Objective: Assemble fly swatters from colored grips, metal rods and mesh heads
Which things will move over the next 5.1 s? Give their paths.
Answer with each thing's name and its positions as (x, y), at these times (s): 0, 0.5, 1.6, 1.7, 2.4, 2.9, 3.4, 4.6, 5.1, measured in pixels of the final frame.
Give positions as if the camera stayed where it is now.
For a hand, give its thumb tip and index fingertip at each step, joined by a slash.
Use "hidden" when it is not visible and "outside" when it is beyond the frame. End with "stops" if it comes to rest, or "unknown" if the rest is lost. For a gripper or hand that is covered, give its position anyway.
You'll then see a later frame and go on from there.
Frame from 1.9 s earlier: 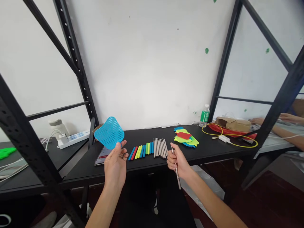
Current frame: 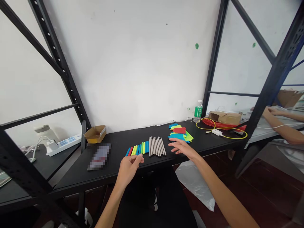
blue grip: (128, 152) (127, 155) (129, 150) (129, 150) hidden hidden hidden (111, 149) (111, 149)
red grip: (131, 151) (131, 151) (132, 150) (132, 149) hidden hidden hidden (128, 145) (128, 145)
bunch of colored grips: (141, 149) (141, 149) (141, 150) (141, 150) (145, 148) (145, 147) (145, 147) (141, 141) (140, 142)
bunch of metal rods: (156, 146) (156, 146) (155, 146) (155, 146) (156, 145) (156, 144) (156, 145) (153, 139) (152, 139)
left hand: (142, 155)/(144, 161) (130, 158)/(129, 151) (134, 159)/(137, 153) (135, 159)/(137, 153) (146, 155)/(146, 146) (147, 154)/(147, 146) (149, 152)/(149, 145) (152, 149)/(152, 142) (139, 150)/(138, 140)
right hand: (172, 142)/(169, 139) (166, 159)/(162, 148) (165, 154)/(162, 148) (165, 153)/(162, 148) (165, 153)/(162, 147) (164, 152)/(163, 147) (163, 152)/(163, 146) (153, 148)/(150, 140) unknown

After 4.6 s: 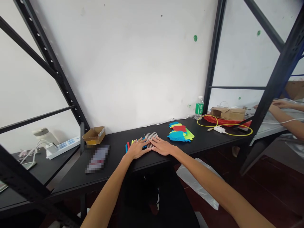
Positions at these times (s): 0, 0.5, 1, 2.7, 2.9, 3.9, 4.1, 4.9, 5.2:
left hand: (151, 149)/(151, 141) (137, 151)/(137, 140) unknown

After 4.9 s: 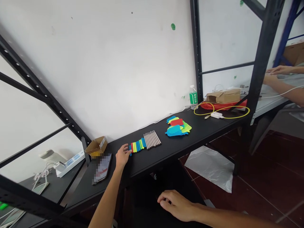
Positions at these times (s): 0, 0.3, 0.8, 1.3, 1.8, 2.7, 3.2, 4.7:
metal rod: (158, 137) (158, 137) (158, 137) (158, 137) (158, 137) (158, 138) (159, 135) (168, 140)
blue grip: (130, 149) (130, 150) (122, 158) (118, 165) (120, 166) (118, 174) (118, 174) (125, 166)
left hand: (131, 150)/(128, 145) (129, 154)/(127, 148) (122, 164)/(122, 157) (120, 168)/(125, 169) (123, 165)/(124, 174) (126, 164)/(122, 178) (126, 165)/(122, 178) (128, 166)/(132, 164)
right hand: (162, 203)/(158, 204) (162, 203)/(158, 205) (162, 204)/(159, 207) (158, 155)/(158, 157) (161, 139)/(164, 141) (159, 139)/(164, 141) (162, 138)/(164, 141) (168, 138)/(165, 140)

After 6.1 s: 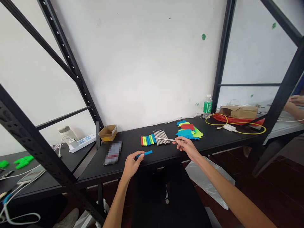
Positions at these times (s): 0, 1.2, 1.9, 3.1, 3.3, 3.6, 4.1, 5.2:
metal rod: (169, 139) (165, 147) (165, 147) (160, 146) stops
blue grip: (145, 154) (145, 155) (144, 154) (140, 151) stops
left hand: (143, 154)/(145, 153) (143, 154)/(146, 154) (140, 154)/(144, 152) (135, 153)/(138, 150) stops
right hand: (177, 140)/(176, 140) (175, 143)/(173, 143) (174, 144)/(173, 143) (174, 144)/(173, 145) (174, 144)/(174, 146) (174, 144)/(174, 148) (173, 144)/(173, 144) (173, 145)/(173, 145)

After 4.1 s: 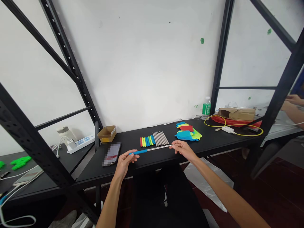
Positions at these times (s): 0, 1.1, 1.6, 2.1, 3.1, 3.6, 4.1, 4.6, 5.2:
left hand: (134, 154)/(137, 151) (134, 154)/(137, 151) (134, 154)/(137, 151) (134, 154)/(137, 151) (134, 154)/(137, 151) (135, 154)/(137, 151) (136, 152)/(137, 150) (137, 151)/(139, 159) (137, 151)/(139, 160)

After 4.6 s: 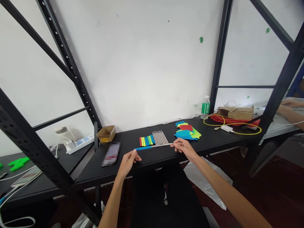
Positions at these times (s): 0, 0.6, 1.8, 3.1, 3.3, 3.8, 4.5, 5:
right hand: (174, 144)/(175, 144) (173, 145)/(173, 147) (172, 147)/(171, 145) (171, 148)/(170, 147) (171, 149)/(172, 149) (171, 148)/(170, 148) (171, 148)/(170, 148) (171, 148)/(172, 151)

